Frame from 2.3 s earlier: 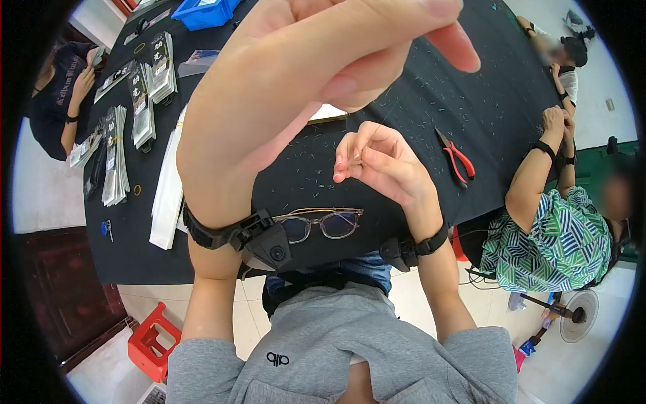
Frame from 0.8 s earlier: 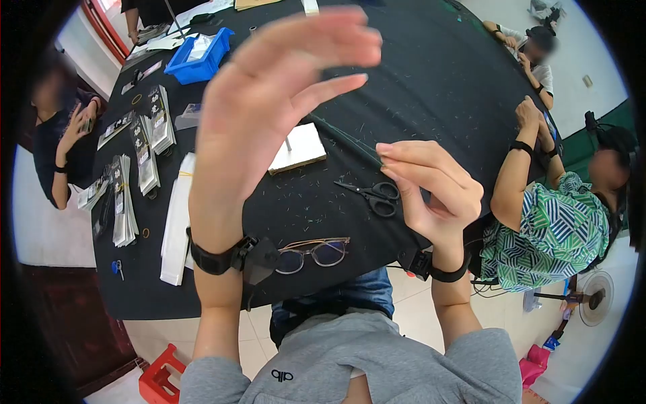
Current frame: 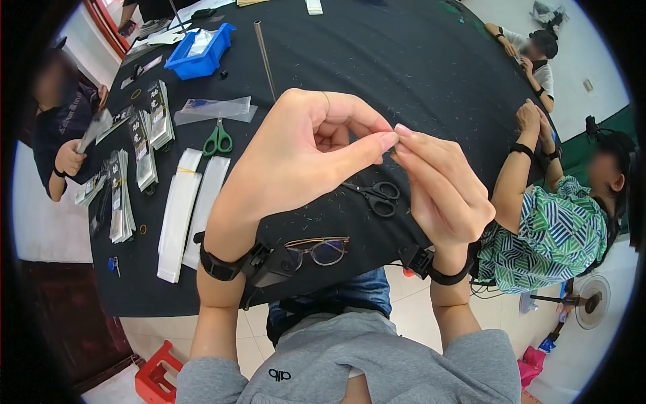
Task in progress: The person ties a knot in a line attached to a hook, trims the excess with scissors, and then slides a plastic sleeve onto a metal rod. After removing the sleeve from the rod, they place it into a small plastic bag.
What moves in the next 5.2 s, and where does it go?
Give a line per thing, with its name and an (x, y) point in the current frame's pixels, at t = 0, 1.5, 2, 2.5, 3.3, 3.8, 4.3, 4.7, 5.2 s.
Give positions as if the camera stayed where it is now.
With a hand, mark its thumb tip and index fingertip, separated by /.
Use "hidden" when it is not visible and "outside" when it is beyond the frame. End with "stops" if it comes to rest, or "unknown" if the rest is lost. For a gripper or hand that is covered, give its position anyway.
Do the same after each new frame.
bunch of fishing hooks with green line: (395, 144) (397, 159) (397, 169) (408, 133) (410, 120) (414, 125) (409, 128) (390, 113) (309, 183)
left hand: (383, 144)/(383, 138) (384, 159)/(384, 157) (377, 172)/(379, 170) (384, 143)/(387, 133) (383, 134)/(390, 121) (384, 140)/(395, 128) (382, 137)/(394, 127) (375, 127)/(377, 119) (301, 192)/(304, 187)
right hand: (399, 160)/(407, 144) (403, 169)/(411, 160) (405, 179)/(413, 170) (409, 145)/(431, 125) (403, 134)/(423, 121) (404, 131)/(431, 113) (402, 131)/(421, 124) (450, 143)/(461, 136) (427, 187)/(437, 186)

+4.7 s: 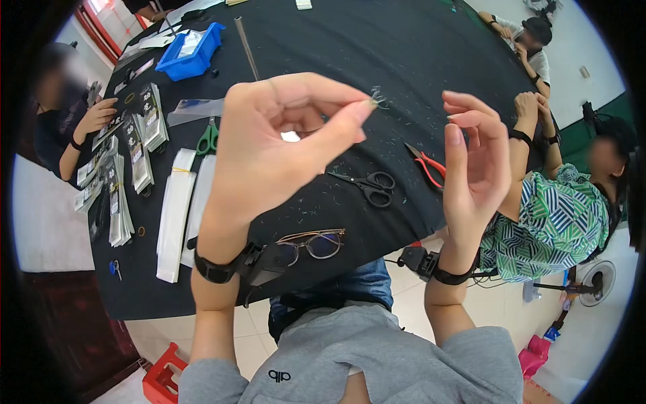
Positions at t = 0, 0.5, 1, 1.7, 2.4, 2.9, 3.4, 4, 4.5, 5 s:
bunch of fishing hooks with green line: (376, 99) (302, 176) (285, 183) (291, 187) (290, 185) (300, 189) (300, 189) (294, 185) (296, 187) (298, 189)
red-handled pliers: (426, 164) (422, 162) (381, 176) (328, 195) (324, 195) (419, 158) (412, 162) stops
black scissors: (366, 185) (366, 185) (366, 185) (366, 185) (366, 185) (366, 185) (365, 185) (384, 182) (340, 192) (339, 194)
left hand: (361, 113)/(364, 105) (294, 185)/(297, 180) (275, 193)/(284, 189) (284, 200)/(289, 194) (283, 196)/(287, 192) (291, 199)/(296, 195) (291, 199)/(296, 195) (286, 194)/(292, 190) (287, 200)/(292, 194) (288, 204)/(292, 196)
right hand: (443, 128)/(453, 120) (424, 176)/(434, 175) (372, 199)/(378, 193) (325, 224)/(333, 215) (326, 219)/(333, 213) (419, 167)/(426, 165) (375, 197)/(374, 182) (358, 197)/(374, 181) (320, 219)/(337, 188) (316, 221)/(338, 193)

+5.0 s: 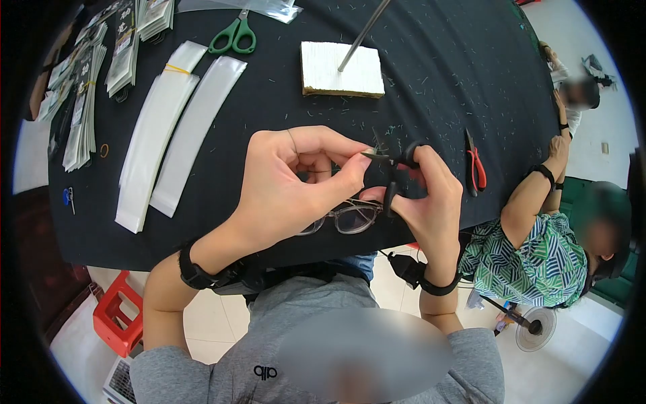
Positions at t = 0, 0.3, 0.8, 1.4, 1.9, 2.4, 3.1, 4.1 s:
black scissors: (395, 165) (394, 166) (394, 167) (390, 166) (415, 165) (393, 166) (393, 175) (552, 159)
right hand: (366, 193)/(407, 168) (370, 193)/(408, 172) (372, 188)/(408, 173) (361, 195)/(409, 167) (383, 180)/(427, 174) (362, 188)/(411, 165) (383, 178)/(420, 180) (440, 207)/(504, 155)

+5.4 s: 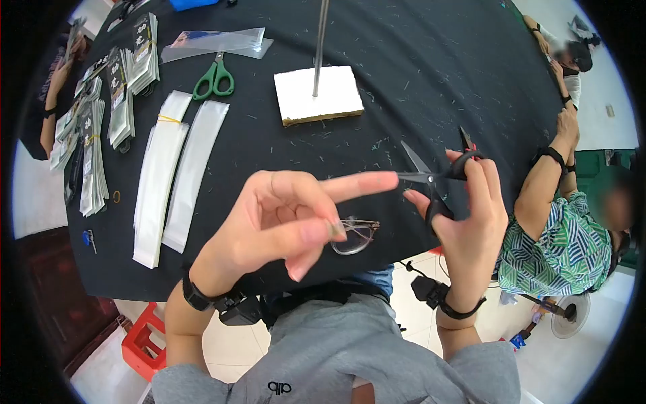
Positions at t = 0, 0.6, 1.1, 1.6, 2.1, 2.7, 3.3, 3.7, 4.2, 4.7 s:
bunch of fishing hooks with green line: (340, 226) (346, 168) (354, 183) (351, 175) (352, 177) (348, 173) (356, 185) (353, 181) stops
black scissors: (434, 180) (434, 181) (397, 191) (397, 202) (405, 196) (417, 206) (398, 190) stops
left hand: (319, 221)/(320, 236) (326, 179)/(335, 184) (335, 198)/(343, 191) (331, 194)/(340, 189) (333, 197)/(340, 189) (329, 190)/(338, 187) (337, 203)/(343, 191) (338, 202)/(344, 193) (333, 192)/(341, 188) (337, 196)/(344, 188)
right hand: (417, 197)/(456, 165) (393, 205)/(437, 179) (371, 216)/(411, 193) (377, 220)/(421, 209) (393, 206)/(430, 208) (406, 216)/(431, 212) (381, 208)/(418, 190) (385, 208)/(424, 201) (362, 214)/(407, 189) (370, 207)/(411, 195)

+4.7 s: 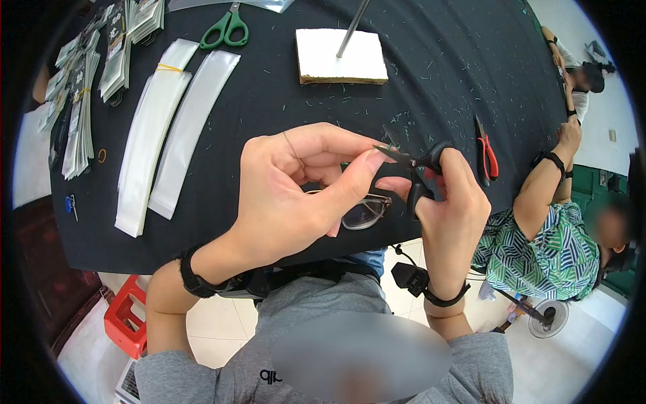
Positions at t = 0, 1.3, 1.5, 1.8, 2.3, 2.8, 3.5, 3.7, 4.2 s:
bunch of fishing hooks with green line: (390, 148) (386, 141) (390, 144) (402, 160) (401, 164) (403, 164) (414, 174) (422, 178) (561, 162)
black scissors: (417, 166) (433, 136) (425, 123) stops
left hand: (375, 162)/(378, 154) (362, 155)/(370, 155) (365, 161)/(373, 158) (376, 174)/(384, 167) (383, 172)/(388, 166) (385, 172)/(392, 167) (398, 176)/(406, 174) (408, 184)/(414, 183) (268, 52)/(324, 118)
right hand: (392, 181)/(437, 173) (446, 149)/(454, 140) (449, 140)/(452, 127) (405, 171)/(407, 140) (402, 165)/(408, 151) (406, 167)/(408, 155) (415, 176)/(424, 165) (429, 183)/(438, 176) (556, 160)/(569, 162)

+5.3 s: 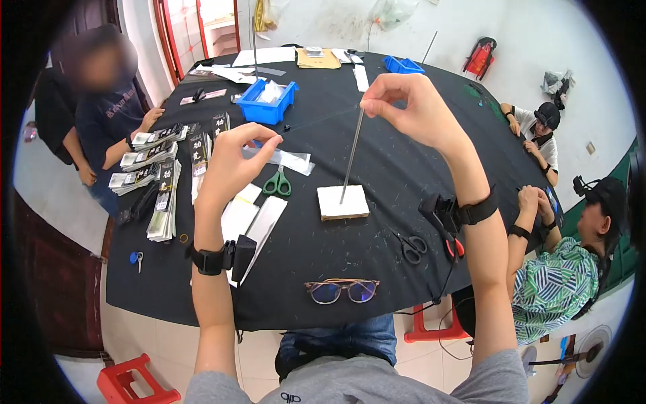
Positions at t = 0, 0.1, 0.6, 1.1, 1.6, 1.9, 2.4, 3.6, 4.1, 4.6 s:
clear plastic sleeve: (263, 226) (263, 226) (263, 226) (263, 226) (263, 226) (257, 215) (287, 217) (386, 157) (431, 109) (390, 141)
left hand: (276, 140)/(276, 138) (280, 144)/(280, 142) (318, 167)/(322, 166) (337, 179)/(339, 176) stops
right hand: (367, 105)/(370, 106) (366, 107)/(370, 108) (365, 110)/(365, 108) (334, 226)/(337, 217) (274, 208)/(272, 189) (273, 205)/(272, 184) (285, 210)/(285, 197) (407, 128)/(392, 123) (426, 120)/(407, 120) (406, 129)/(394, 122)

